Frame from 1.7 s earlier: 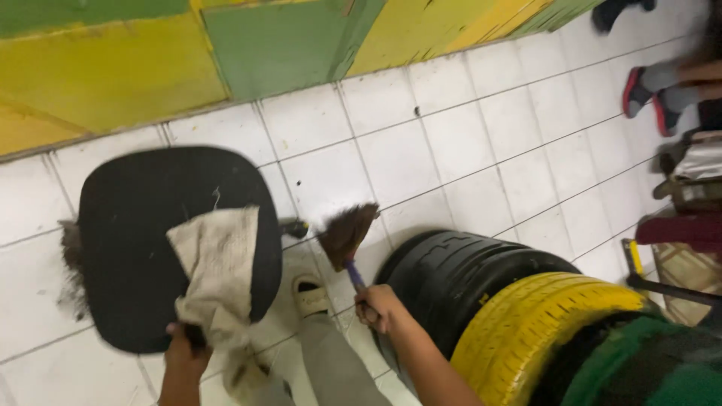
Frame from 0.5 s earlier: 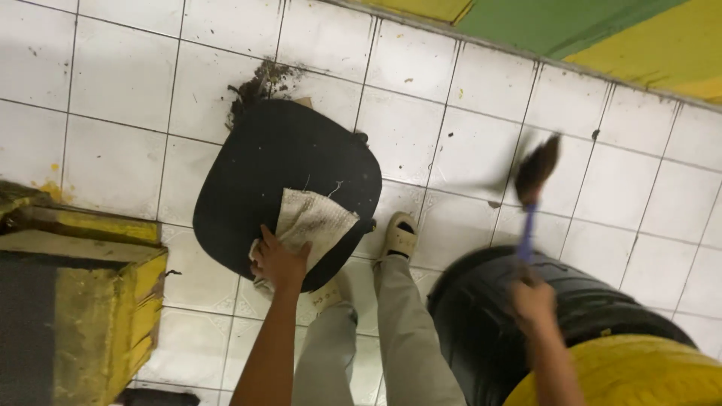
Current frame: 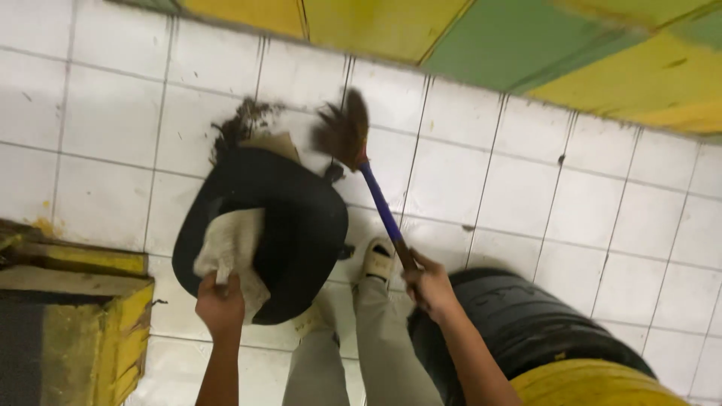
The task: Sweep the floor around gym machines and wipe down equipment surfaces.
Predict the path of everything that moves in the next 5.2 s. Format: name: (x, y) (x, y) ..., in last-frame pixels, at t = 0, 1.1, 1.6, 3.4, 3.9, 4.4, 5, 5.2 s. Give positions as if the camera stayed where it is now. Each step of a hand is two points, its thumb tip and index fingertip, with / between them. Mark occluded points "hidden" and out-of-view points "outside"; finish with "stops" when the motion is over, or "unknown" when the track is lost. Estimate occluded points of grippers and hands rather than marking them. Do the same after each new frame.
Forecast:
off-white cleaning cloth: (233, 254) (217, 325) (272, 148) (295, 177) (314, 179) (301, 192) (198, 377) outside
short broom with blue handle: (370, 180) (405, 248) (451, 114) (490, 108) (456, 90) (465, 80) hidden hidden
left hand: (234, 271)/(222, 268) (180, 307)/(171, 313) (251, 163)/(232, 167) (299, 194)/(285, 206) (319, 198)/(307, 210) (304, 209)/(293, 214) outside outside
right hand: (403, 273)/(410, 248) (457, 312)/(446, 316) (481, 105)/(482, 111) (513, 8)/(524, 15) (491, 22)/(503, 8) (432, 54)/(418, 60) (178, 353)/(190, 328) outside

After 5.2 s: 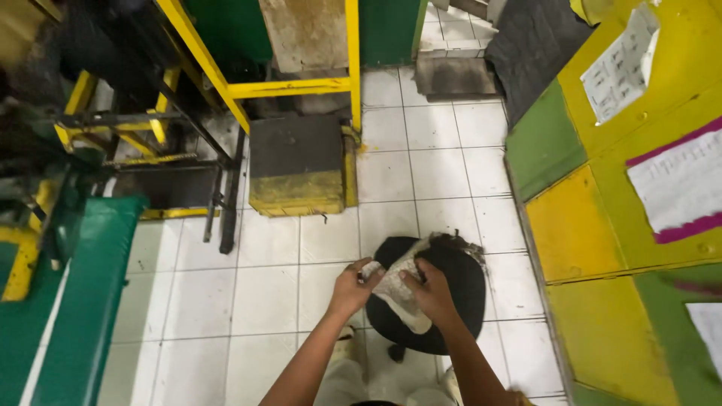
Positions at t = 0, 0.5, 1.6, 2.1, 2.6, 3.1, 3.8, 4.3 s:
off-white cleaning cloth: (399, 286) (366, 277) (393, 263) (359, 263) (358, 296) (348, 305) (227, 218) (233, 177)
left hand: (380, 271)/(369, 258) (354, 248)/(353, 240) (323, 243)/(334, 242) (349, 253)/(354, 258) (346, 267)/(354, 272) (338, 283)/(337, 275) (132, 209)/(123, 198) (159, 187)/(149, 162)
right hand: (402, 273)/(408, 271) (366, 258)/(371, 249) (410, 240)/(414, 225) (362, 267)/(360, 251) (367, 276)/(367, 268) (349, 284)/(347, 276) (301, 192)/(311, 174) (311, 171)/(311, 148)

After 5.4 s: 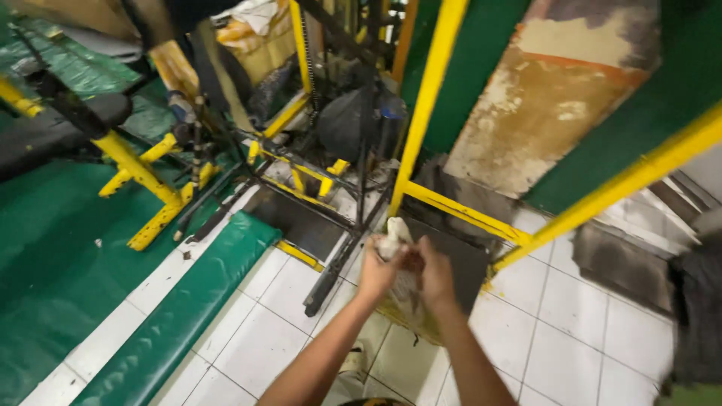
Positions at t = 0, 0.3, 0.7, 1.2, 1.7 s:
off-white cleaning cloth: (399, 265) (383, 264) (432, 244) (419, 202) (415, 163)
left hand: (405, 250)/(393, 242) (402, 259)/(410, 239) (434, 220)/(431, 204) (415, 188)/(417, 178) (413, 155)/(411, 147)
right hand: (427, 241)/(409, 247) (474, 164)/(460, 168) (463, 146)/(455, 154) (448, 192)/(441, 173) (399, 198)/(432, 152)

